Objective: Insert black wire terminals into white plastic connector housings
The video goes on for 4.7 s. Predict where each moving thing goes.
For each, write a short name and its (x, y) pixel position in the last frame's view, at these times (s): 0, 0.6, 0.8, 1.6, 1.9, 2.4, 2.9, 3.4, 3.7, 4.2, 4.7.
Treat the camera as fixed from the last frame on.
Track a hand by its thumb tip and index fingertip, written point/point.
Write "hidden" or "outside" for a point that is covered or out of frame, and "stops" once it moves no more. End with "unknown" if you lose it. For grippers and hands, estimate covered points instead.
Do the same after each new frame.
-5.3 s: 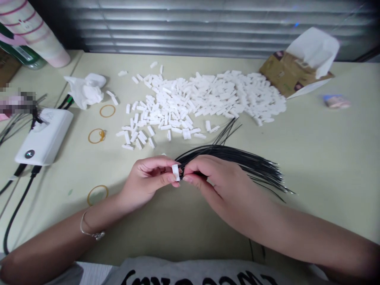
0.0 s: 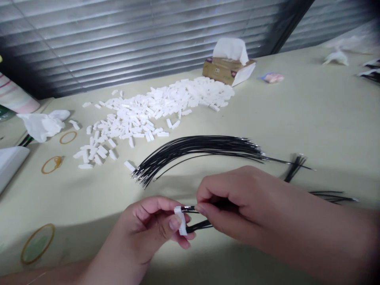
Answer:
white connector housing with black wires attached: (181, 221) (183, 225) (183, 226) (181, 222) (183, 225) (184, 227) (186, 238) (179, 222) (180, 222) (181, 225) (184, 231)
small bunch of black wires with metal terminals: (192, 208) (192, 213) (193, 215) (190, 210) (192, 213) (196, 217) (196, 223) (190, 208) (191, 207) (189, 213) (190, 217)
left hand: (191, 217)/(186, 217) (188, 221)/(182, 222) (189, 222)/(185, 224) (187, 218)/(183, 220) (187, 223)/(183, 221) (192, 227)/(185, 226) (197, 232)/(189, 234) (185, 216)/(179, 216) (185, 216)/(179, 216) (190, 221)/(180, 222) (191, 227)/(183, 228)
right hand: (198, 203)/(219, 224) (195, 207)/(218, 232) (194, 206)/(218, 226) (194, 205)/(216, 225) (191, 207)/(220, 227) (195, 213)/(218, 221) (187, 227)/(224, 225) (190, 203)/(206, 226) (189, 199)/(206, 223) (188, 209)/(203, 230) (191, 213)/(218, 235)

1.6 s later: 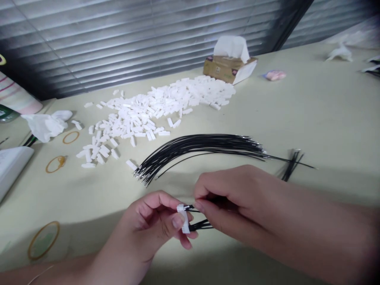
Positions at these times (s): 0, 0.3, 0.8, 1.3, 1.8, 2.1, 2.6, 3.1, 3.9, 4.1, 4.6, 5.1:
white connector housing with black wires attached: (183, 219) (185, 221) (186, 224) (188, 234) (182, 219) (182, 219) (183, 222) (186, 227) (183, 221) stops
small bunch of black wires with metal terminals: (192, 207) (194, 210) (198, 214) (198, 219) (192, 205) (193, 204) (191, 210) (192, 214) (192, 208) stops
left hand: (189, 214)/(185, 217) (189, 220)/(185, 218) (194, 223)/(187, 222) (199, 227)/(191, 230) (187, 213)/(181, 213) (187, 213)/(181, 213) (192, 217)/(182, 219) (193, 223)/(185, 225) (188, 216)/(181, 221) (187, 213)/(180, 217) (190, 217)/(179, 220) (193, 215)/(182, 218)
right hand: (196, 202)/(217, 221) (193, 204)/(222, 224) (197, 210)/(219, 218) (189, 224)/(226, 221) (192, 200)/(208, 222) (191, 197)/(208, 220) (190, 206)/(205, 227) (193, 210)/(219, 231) (197, 207)/(211, 227) (196, 209)/(211, 228) (197, 210)/(218, 224) (195, 209)/(213, 224)

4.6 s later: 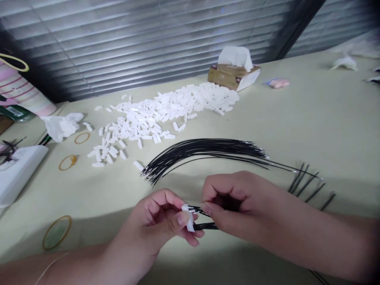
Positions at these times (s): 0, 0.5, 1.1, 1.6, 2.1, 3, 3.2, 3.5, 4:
right hand: (201, 209)/(221, 223) (199, 207)/(217, 222) (203, 208)/(222, 224) (202, 208)/(218, 222) (205, 211)/(221, 225) (202, 209)/(219, 225) (202, 211)/(221, 229) (199, 208)/(220, 226) (199, 209)/(210, 230)

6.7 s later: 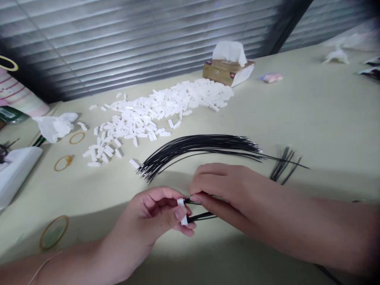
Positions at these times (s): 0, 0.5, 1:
small bunch of black wires with metal terminals: (189, 201) (196, 210) hidden
left hand: (192, 209)/(186, 204) (197, 214)/(188, 214) (192, 212)/(182, 210)
right hand: (197, 197)/(204, 213) (215, 209)/(207, 224) unknown

